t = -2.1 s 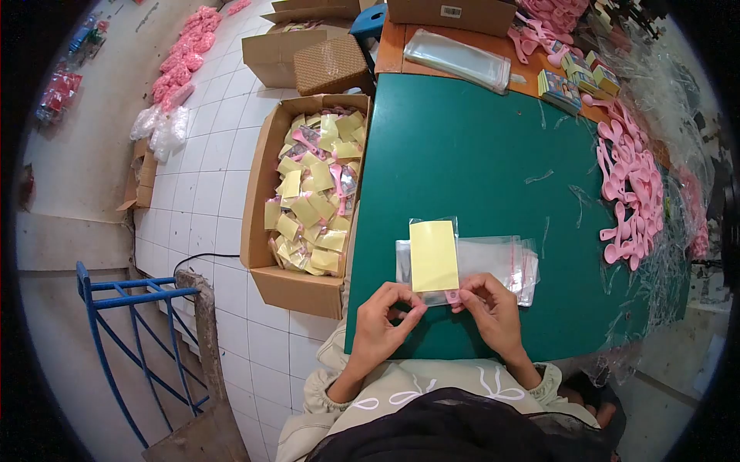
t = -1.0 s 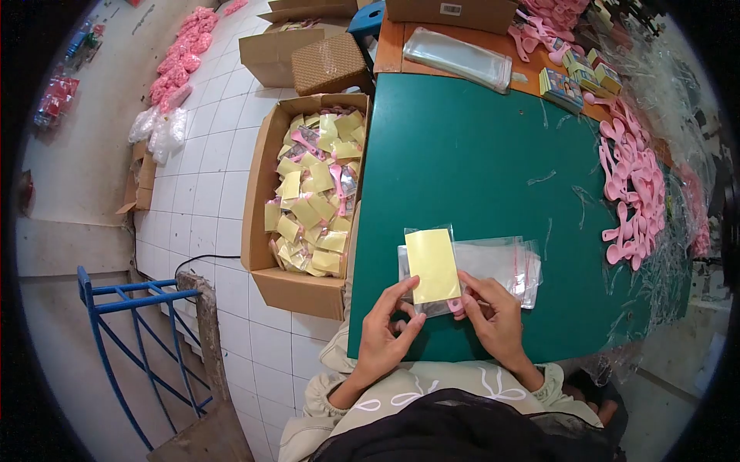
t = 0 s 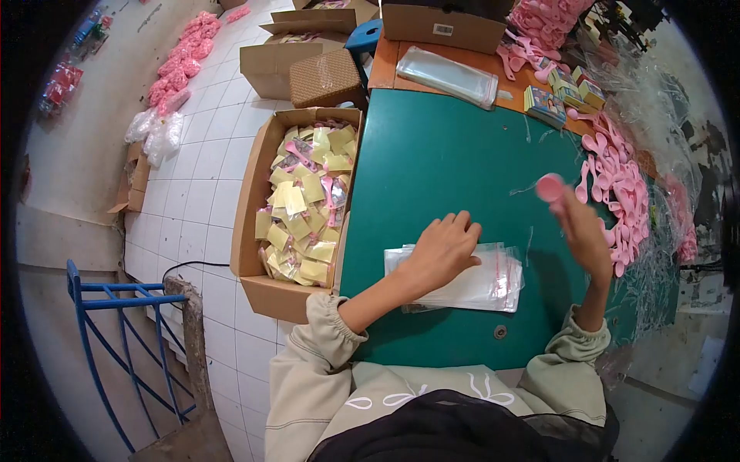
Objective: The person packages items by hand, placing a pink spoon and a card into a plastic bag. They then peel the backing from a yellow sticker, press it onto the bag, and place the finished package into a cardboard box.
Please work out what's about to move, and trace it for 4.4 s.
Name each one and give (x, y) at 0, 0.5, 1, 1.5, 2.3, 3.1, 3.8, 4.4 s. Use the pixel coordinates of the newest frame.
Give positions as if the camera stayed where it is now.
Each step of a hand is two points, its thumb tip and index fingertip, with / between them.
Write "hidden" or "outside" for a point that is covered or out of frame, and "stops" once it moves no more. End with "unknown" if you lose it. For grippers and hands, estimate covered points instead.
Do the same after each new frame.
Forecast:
pink plastic spoon: (555, 194) (515, 252) (531, 208) (523, 222) (460, 256) (420, 268) (440, 275) hidden
clear plastic bag: (457, 275) (447, 275) (453, 260) (456, 261) (461, 253) (437, 246) (448, 265) (458, 273)
picture card with yellow back: hidden hidden hidden hidden hidden hidden (520, 245) (468, 272)
left hand: (478, 252)/(472, 242) (472, 242)/(468, 234) (470, 230)/(466, 216) (481, 237)/(483, 224) (470, 226)/(481, 234) (417, 229)/(440, 233) (451, 243)/(461, 253) (467, 270)/(474, 235)
right hand: (556, 215)/(555, 194) (534, 250)/(530, 239) (564, 193)/(568, 179) (555, 201)/(566, 192) (513, 253)/(507, 219) (565, 104)/(575, 112) (549, 238)/(548, 223) (494, 281)/(491, 251)

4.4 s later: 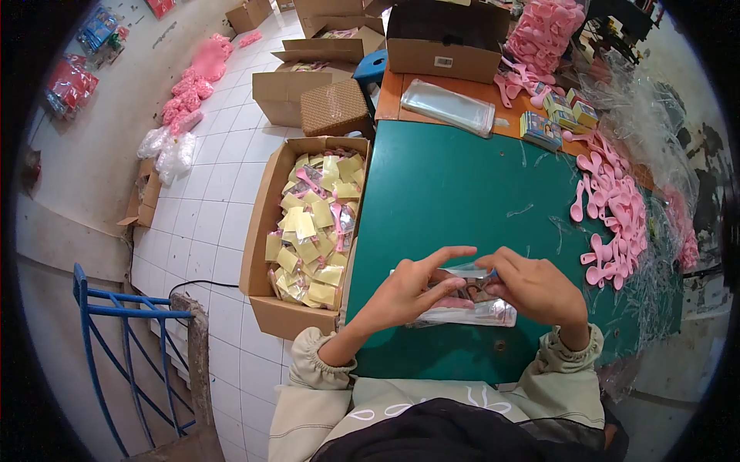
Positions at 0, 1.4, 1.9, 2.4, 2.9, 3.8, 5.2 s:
pink plastic spoon: hidden (456, 273) (462, 277) (453, 272) (439, 287) (443, 284) (440, 299)
clear plastic bag: (457, 288) (460, 264) (444, 266) (448, 258) (434, 271) (437, 270) (435, 287)
picture card with yellow back: (465, 285) (454, 259) (440, 250) (448, 239) (435, 257) (437, 254) (435, 268)
left hand: (463, 283)/(470, 252) (426, 278)/(431, 245) (407, 244)/(399, 215) (434, 322)/(441, 298) (409, 318)/(430, 325) (399, 310)/(428, 329) (417, 317)/(436, 330)
right hand: (489, 293)/(485, 266) (487, 267)/(489, 260) (461, 256)/(460, 217) (463, 251)/(474, 214) (424, 333)/(427, 318) (431, 341)/(434, 324) (596, 208)/(597, 211)

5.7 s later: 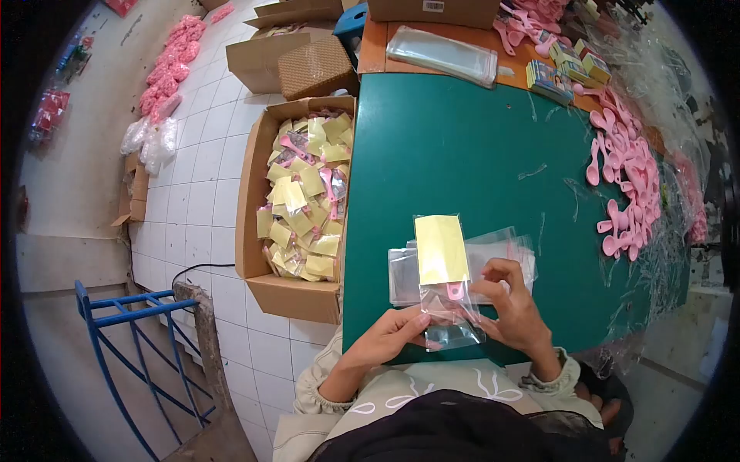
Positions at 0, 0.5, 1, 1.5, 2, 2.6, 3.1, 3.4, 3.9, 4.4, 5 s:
clear plastic bag: (445, 271) (441, 261) (439, 259) (439, 262) (293, 210) (295, 199) stops
picture card with yellow back: (442, 249) (441, 255) (439, 254) (439, 258) (292, 206) (295, 199) stops
pink plastic spoon: hidden hidden hidden hidden hidden (621, 231) (628, 226) (552, 253) (546, 241) (532, 240) (464, 260)
clear plastic bag: hidden hidden hidden hidden (462, 270) (464, 267) (463, 266) (461, 263) (459, 260) (464, 255) (464, 244)
left hand: (427, 313)/(451, 311) (429, 317)/(428, 305) (430, 306)/(417, 287) (429, 309)/(423, 279) (282, 246)/(267, 226) (486, 250)/(484, 233) (481, 240)/(479, 232) (480, 244)/(478, 233) (485, 251)/(479, 238) (490, 248)/(491, 215) (479, 216)/(494, 227)
right hand: (477, 308)/(474, 287) (474, 306)/(478, 295) (470, 288)/(474, 285) (470, 291)/(467, 266) (605, 241)/(602, 229) (617, 243)/(616, 228) (636, 221)/(633, 203) (556, 259)/(553, 231) (562, 254)/(559, 238) (557, 231)/(582, 216) (528, 300)/(494, 246)

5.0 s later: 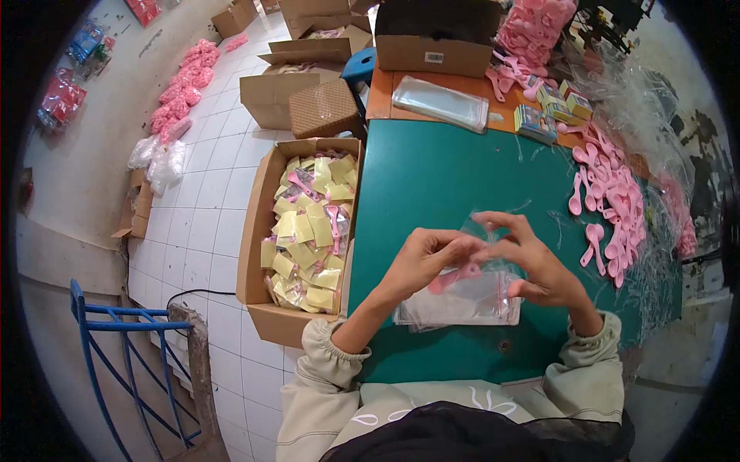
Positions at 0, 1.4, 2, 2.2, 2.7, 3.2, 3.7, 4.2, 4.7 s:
pink plastic spoon: (456, 275) (441, 283) (438, 286) (441, 297) (465, 266) (456, 291) (455, 309) (452, 307) (449, 305)
clear plastic bag: (457, 271) (458, 270) (454, 276) (456, 292) (472, 267) (443, 275) (442, 290) (434, 286) (434, 287)
picture card with yellow back: hidden (484, 260) (464, 277) (462, 291) (462, 261) (442, 260) (440, 277) (433, 273) (433, 274)
left hand: (467, 239)/(481, 250) (461, 258)/(461, 253) (420, 286)/(419, 239) (423, 293)/(423, 246) (424, 291)/(410, 246) (422, 328)/(420, 291) (421, 317)/(417, 282) (406, 329)/(408, 298) (410, 330)/(404, 291)
right hand: (508, 299)/(480, 262) (503, 263)/(506, 245) (484, 281)/(497, 281) (483, 292)/(492, 294) (482, 296)/(489, 272) (438, 339)/(442, 325) (437, 364)/(438, 358) (453, 345)/(454, 333) (428, 352)/(426, 345)

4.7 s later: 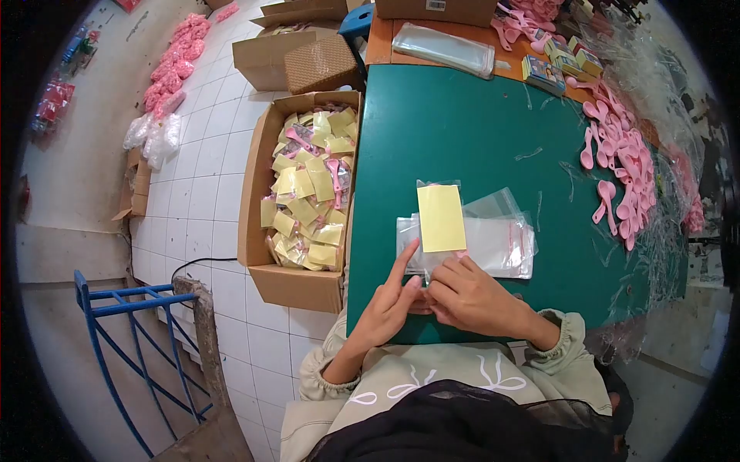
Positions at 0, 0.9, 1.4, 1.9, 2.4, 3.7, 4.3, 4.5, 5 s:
pink plastic spoon: (460, 253) (458, 257) (463, 270) (462, 272) hidden hidden hidden hidden hidden
clear plastic bag: (443, 234) (440, 243) (440, 242) (439, 244) (402, 239) (312, 192) stops
picture card with yellow back: (442, 218) (437, 223) (440, 238) (439, 242) (401, 236) (312, 192) stops
pink plastic spoon: hidden hidden hidden hidden hidden (537, 231) (555, 196) (542, 202) (541, 201)
left hand: (418, 280)/(411, 237) (425, 281)/(441, 271) (431, 293)/(428, 282) (429, 278)/(420, 267) (397, 286)/(389, 243) (490, 211)/(486, 203) (493, 215)/(491, 193) (495, 212)/(494, 193) (489, 208)/(495, 196)
right hand: (438, 305)/(436, 297) (518, 257)/(523, 220) (470, 280)/(474, 271) (471, 264)/(474, 260) (527, 233)/(527, 222) (562, 222)/(561, 220) (585, 189)/(600, 187) (574, 191)/(587, 190) (569, 190)/(577, 185)

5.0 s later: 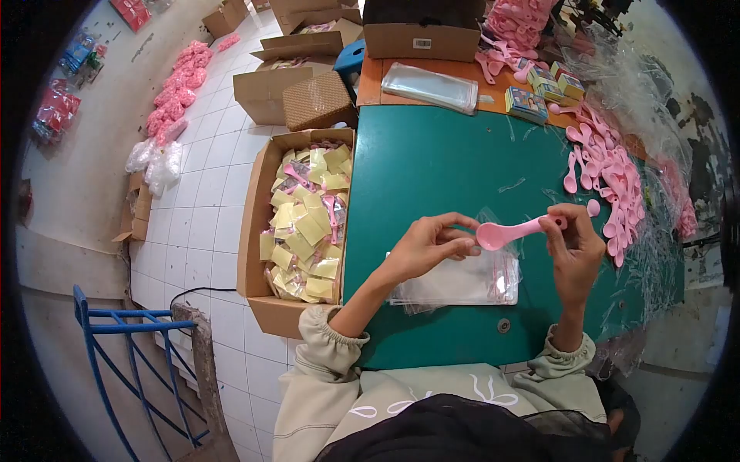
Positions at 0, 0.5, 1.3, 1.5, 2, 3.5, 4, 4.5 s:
pink plastic spoon: (517, 231) (530, 225) (526, 228) (516, 232) (484, 243) (416, 263) (428, 279) (441, 266)
clear plastic bag: (453, 263) (451, 263) (451, 264) (453, 262) (468, 253) (431, 240) (437, 264) (458, 261)
picture card with yellow back: hidden hidden hidden hidden hidden (495, 179) (488, 240) (477, 257)
left hand: (470, 241)/(476, 229) (473, 244)/(477, 224) (468, 242)/(473, 227) (471, 242)/(475, 225) (470, 227)/(481, 232) (416, 217)/(436, 222) (435, 240)/(449, 245) (452, 259)/(467, 244)
right hand: (543, 218)/(551, 213) (560, 213)/(578, 211) (561, 215)/(575, 210) (549, 216)/(562, 212) (518, 227)/(526, 222) (528, 172)/(525, 161) (515, 234)/(515, 220) (517, 247)/(501, 222)

